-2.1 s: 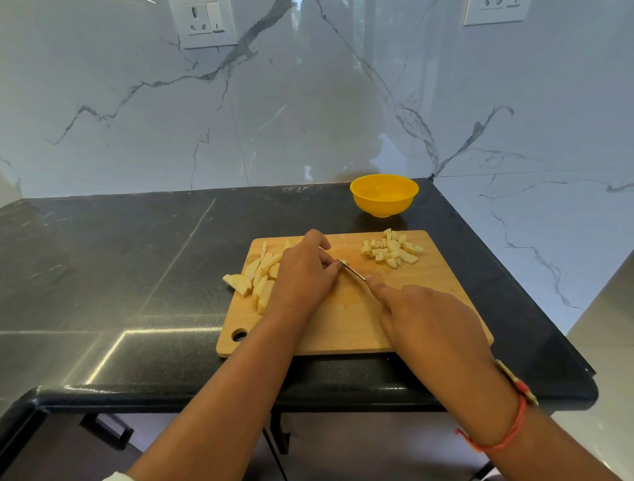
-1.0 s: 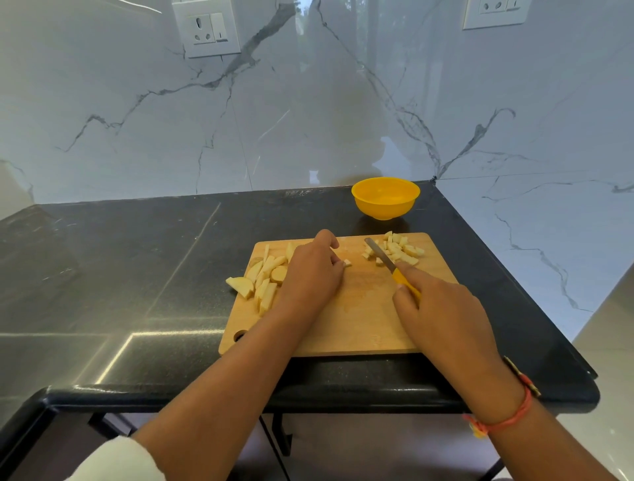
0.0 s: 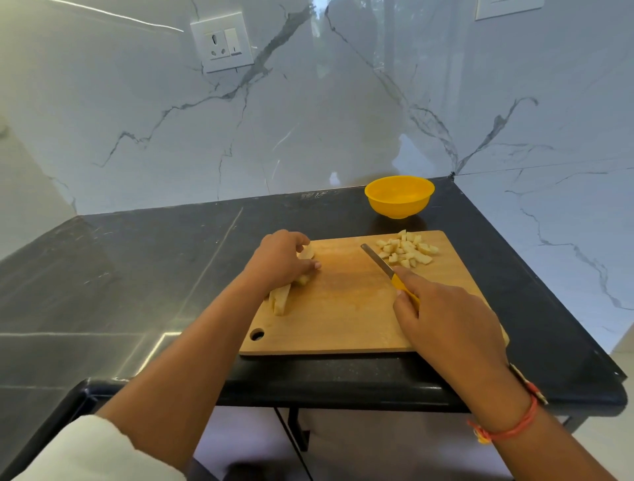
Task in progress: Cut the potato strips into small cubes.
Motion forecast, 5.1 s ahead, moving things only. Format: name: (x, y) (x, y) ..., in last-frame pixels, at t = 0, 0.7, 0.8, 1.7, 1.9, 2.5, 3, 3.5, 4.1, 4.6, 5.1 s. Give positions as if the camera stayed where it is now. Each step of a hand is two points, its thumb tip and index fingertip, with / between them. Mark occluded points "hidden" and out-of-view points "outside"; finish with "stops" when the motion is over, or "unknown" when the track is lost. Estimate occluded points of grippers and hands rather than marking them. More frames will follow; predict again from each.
small knife with yellow handle: (391, 275) (392, 275) (392, 275) (392, 275) (390, 277) (376, 276) (394, 283) (377, 277) (390, 286) (373, 278) (388, 286)
potato strip: (306, 254) (307, 245) (308, 235) (363, 266) (363, 267) (360, 267) (360, 266) (357, 267) stops
left hand: (318, 260)/(308, 241) (308, 244)/(306, 237) (310, 235)/(309, 229) (363, 267)/(358, 256) (364, 265)/(359, 256) (363, 265)/(359, 259) (363, 265)/(359, 257) (359, 265)/(355, 260) stops
right hand: (396, 286)/(394, 256) (397, 286)/(395, 256) (396, 285)/(395, 254) (393, 285)/(393, 253) (391, 285)/(388, 252) (387, 286)/(374, 253) (415, 298)/(395, 261) (380, 282)/(373, 252) (410, 300)/(391, 261) (375, 284)/(369, 253) (408, 303)/(391, 265)

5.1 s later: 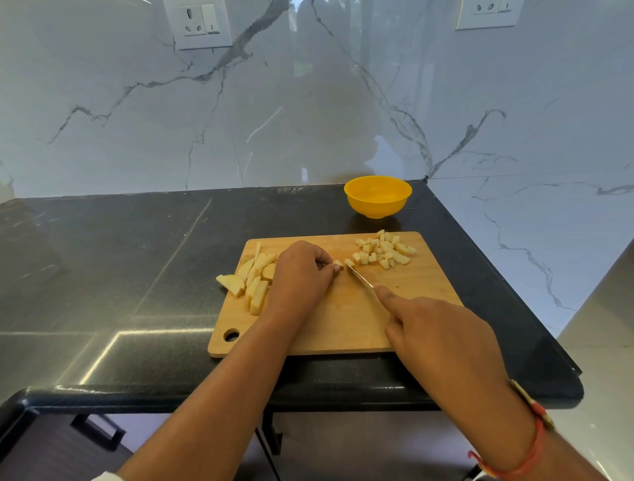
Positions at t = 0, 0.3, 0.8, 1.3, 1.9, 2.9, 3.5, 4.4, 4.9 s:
small knife with yellow handle: (371, 286) (362, 275) (355, 273) (357, 285) (364, 282) (357, 288) (349, 280) (357, 274) (358, 273)
left hand: (337, 260)/(334, 258) (332, 262)/(331, 252) (334, 265)/(323, 253) (332, 264)/(322, 253) (328, 262)/(324, 249) (331, 261)/(326, 249) (297, 239)/(303, 225) (278, 260)/(272, 250) (286, 276)/(288, 259)
right hand: (389, 303)/(373, 265) (367, 284)/(360, 250) (355, 280)/(350, 250) (366, 294)/(353, 261) (374, 293)/(365, 257) (360, 294)/(349, 265) (360, 290)/(350, 256) (365, 282)/(359, 254) (364, 283)/(360, 254)

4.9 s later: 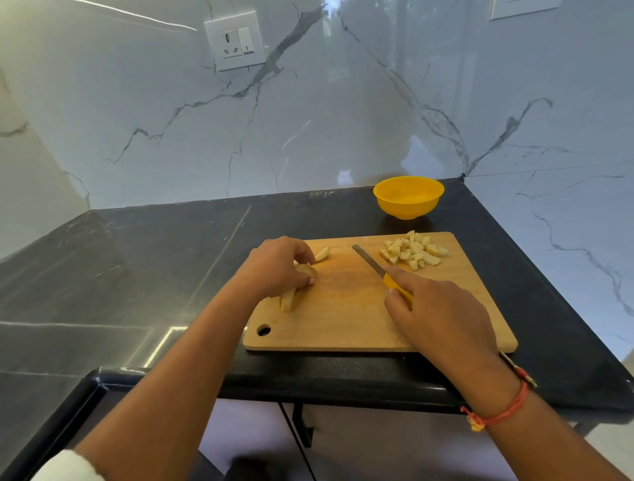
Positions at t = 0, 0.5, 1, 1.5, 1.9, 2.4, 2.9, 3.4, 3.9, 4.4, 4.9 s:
small knife with yellow handle: (383, 274) (384, 274) (389, 272) (398, 268) (390, 273) (387, 275) (395, 285) (381, 273) (380, 278) (396, 270) (375, 272)
potato strip: (321, 255) (323, 252) (334, 257) (359, 258) (360, 265) (362, 263) (365, 263) (361, 264) stops
left hand: (315, 276)/(317, 260) (331, 256)/(326, 247) (334, 259)/(341, 251) (362, 257)/(370, 254) (357, 259)/(361, 253) (363, 259)/(363, 254) (364, 260)/(362, 255) (357, 259)/(358, 255) (359, 259)/(359, 259) (358, 258)/(357, 253) (356, 261)/(349, 249)
right hand: (390, 284)/(386, 255) (389, 283)/(387, 253) (393, 280)/(391, 252) (398, 275)/(400, 247) (392, 279)/(391, 250) (390, 279)/(386, 251) (408, 289)/(392, 257) (384, 276)/(378, 247) (383, 282)/(375, 258) (408, 284)/(395, 248) (376, 275)/(372, 248)

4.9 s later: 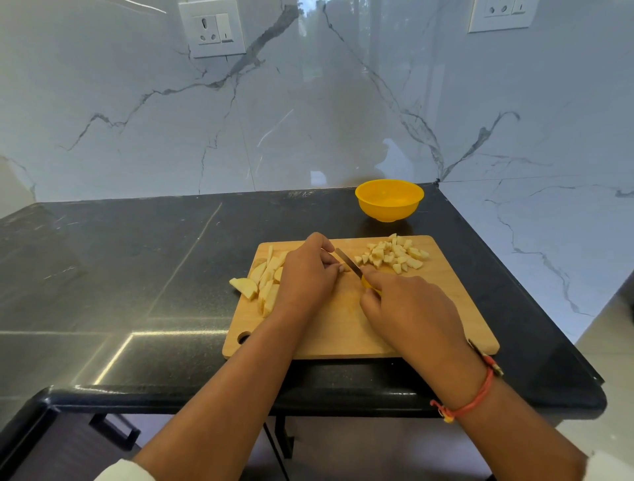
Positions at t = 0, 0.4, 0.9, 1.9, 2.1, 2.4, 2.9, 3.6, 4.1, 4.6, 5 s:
small knife with yellow handle: (362, 276) (369, 291) (366, 276) (368, 275) (357, 277) (363, 289) (377, 277) (370, 276) (364, 278) stops
potato strip: hidden hidden hidden hidden hidden hidden hidden hidden hidden (278, 246) (288, 254)
left hand: (340, 264)/(334, 251) (342, 262)/(332, 251) (340, 263)/(332, 250) (337, 263)/(331, 251) (332, 262)/(330, 253) (335, 262)/(330, 252) (336, 256)/(336, 245) (295, 224)/(304, 218) (300, 281)/(295, 262) (281, 246)/(278, 236) (292, 258)/(285, 254)
right hand: (364, 279)/(359, 251) (376, 297)/(364, 265) (371, 280)/(362, 248) (373, 281)/(364, 248) (357, 280)/(352, 250) (369, 295)/(359, 264) (389, 293)/(379, 255) (376, 284)/(368, 255) stops

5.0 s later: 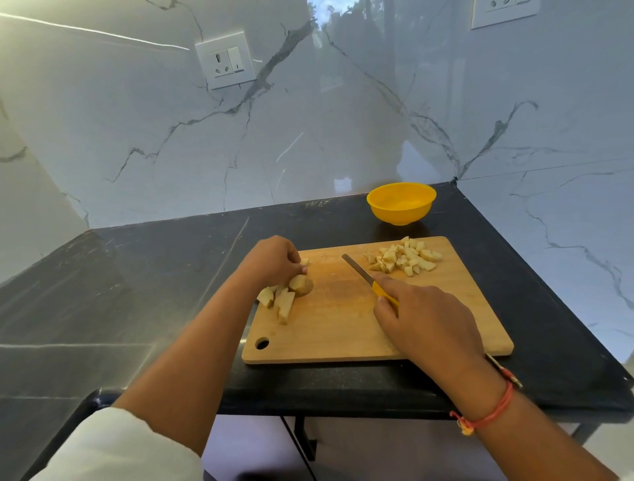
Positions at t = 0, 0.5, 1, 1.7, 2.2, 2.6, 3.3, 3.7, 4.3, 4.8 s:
small knife with yellow handle: (372, 283) (380, 274) (374, 283) (388, 286) (365, 282) (382, 290) (373, 294) (365, 281) (375, 296) (399, 271)
potato strip: (302, 263) (359, 272) (356, 273) (354, 272) (349, 274) (351, 272) (347, 273) (346, 273) (347, 272) (359, 269)
left hand: (306, 266)/(300, 263) (355, 270)/(358, 266) (353, 267)/(354, 265) (353, 265)/(353, 264) (346, 270)/(343, 256) (345, 269)/(341, 255) (345, 270)/(337, 256) (335, 269)/(333, 251) (336, 269)/(332, 252) (365, 266)/(356, 250)
right hand: (380, 291)/(374, 261) (385, 284)/(382, 255) (378, 286)/(371, 258) (402, 296)/(387, 262) (369, 289)/(361, 261) (395, 300)/(380, 266) (380, 300)/(367, 270) (369, 289)/(362, 258) (385, 304)/(371, 273) (405, 280)/(400, 252)

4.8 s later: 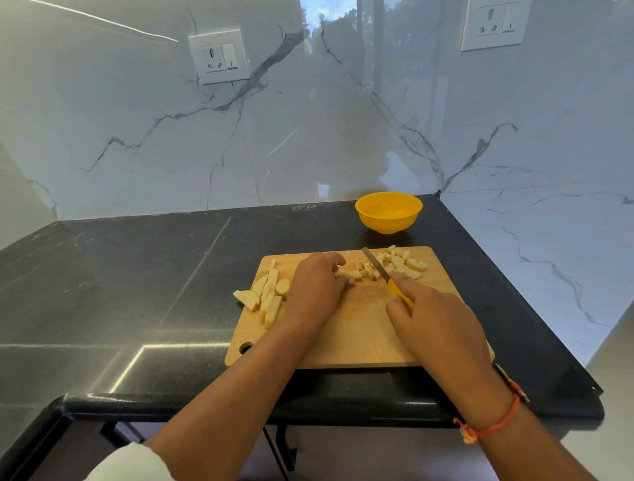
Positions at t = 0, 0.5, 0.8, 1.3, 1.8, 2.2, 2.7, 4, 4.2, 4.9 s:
small knife with yellow handle: (387, 279) (390, 280) (362, 287) (356, 291) (356, 291) (356, 291) (357, 291) (357, 290) (359, 295) (355, 289)
thin potato strip: hidden hidden hidden (274, 269) (280, 265) (276, 266) (299, 261) (338, 278) (340, 277) (335, 280)
left hand: (353, 272)/(344, 256) (359, 268)/(353, 253) (303, 260)/(311, 260) (279, 269)/(273, 262) (281, 271)/(278, 265) (279, 275)/(275, 268) (292, 270)/(294, 262) (337, 274)/(336, 276) (337, 273)/(335, 279) (329, 272)/(328, 256)
right hand: (394, 288)/(389, 260) (394, 288)/(392, 259) (369, 297)/(363, 267) (363, 301)/(359, 271) (362, 301)/(359, 270) (361, 301)/(358, 269) (359, 300)/(358, 268) (362, 297)/(357, 269) (367, 301)/(357, 271) (359, 294)/(352, 264)

